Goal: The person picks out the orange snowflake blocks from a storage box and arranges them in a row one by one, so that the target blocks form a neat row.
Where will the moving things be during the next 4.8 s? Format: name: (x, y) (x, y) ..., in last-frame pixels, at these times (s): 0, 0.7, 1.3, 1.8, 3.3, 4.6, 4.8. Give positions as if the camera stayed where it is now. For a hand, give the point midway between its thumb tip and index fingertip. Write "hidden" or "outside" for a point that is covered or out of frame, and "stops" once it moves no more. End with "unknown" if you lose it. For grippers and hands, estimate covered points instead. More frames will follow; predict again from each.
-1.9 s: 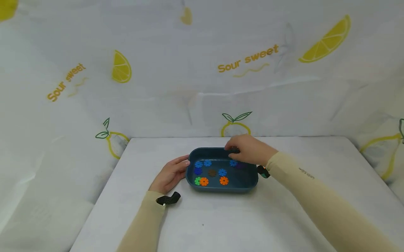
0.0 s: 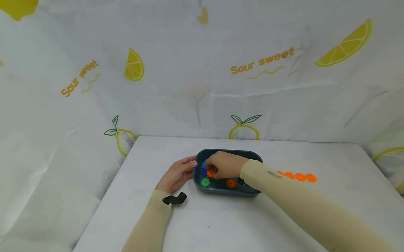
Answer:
orange snowflake block: (211, 173) (236, 160) (261, 160) (295, 165) (324, 176) stops
right hand: (214, 176) (241, 161) (266, 161) (302, 166) (328, 178) stops

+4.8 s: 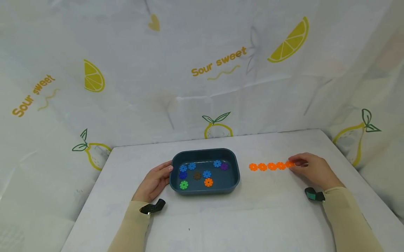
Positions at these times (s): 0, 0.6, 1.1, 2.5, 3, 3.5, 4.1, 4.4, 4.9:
orange snowflake block: (208, 182) (208, 182) (208, 182) (203, 181) (200, 173) (194, 165) (201, 159) (212, 154) (235, 150)
right hand: (295, 165) (254, 152) (205, 168) (204, 182) (203, 176) (197, 167) (204, 159) (215, 155) (239, 152)

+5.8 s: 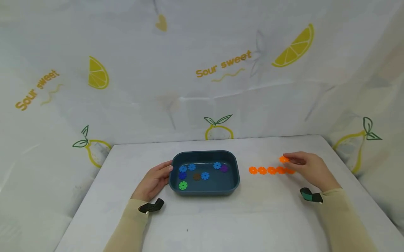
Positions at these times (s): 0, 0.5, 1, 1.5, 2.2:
orange snowflake block: (285, 160) (298, 165) (300, 166) stops
right hand: (289, 161) (303, 166) (305, 168) stops

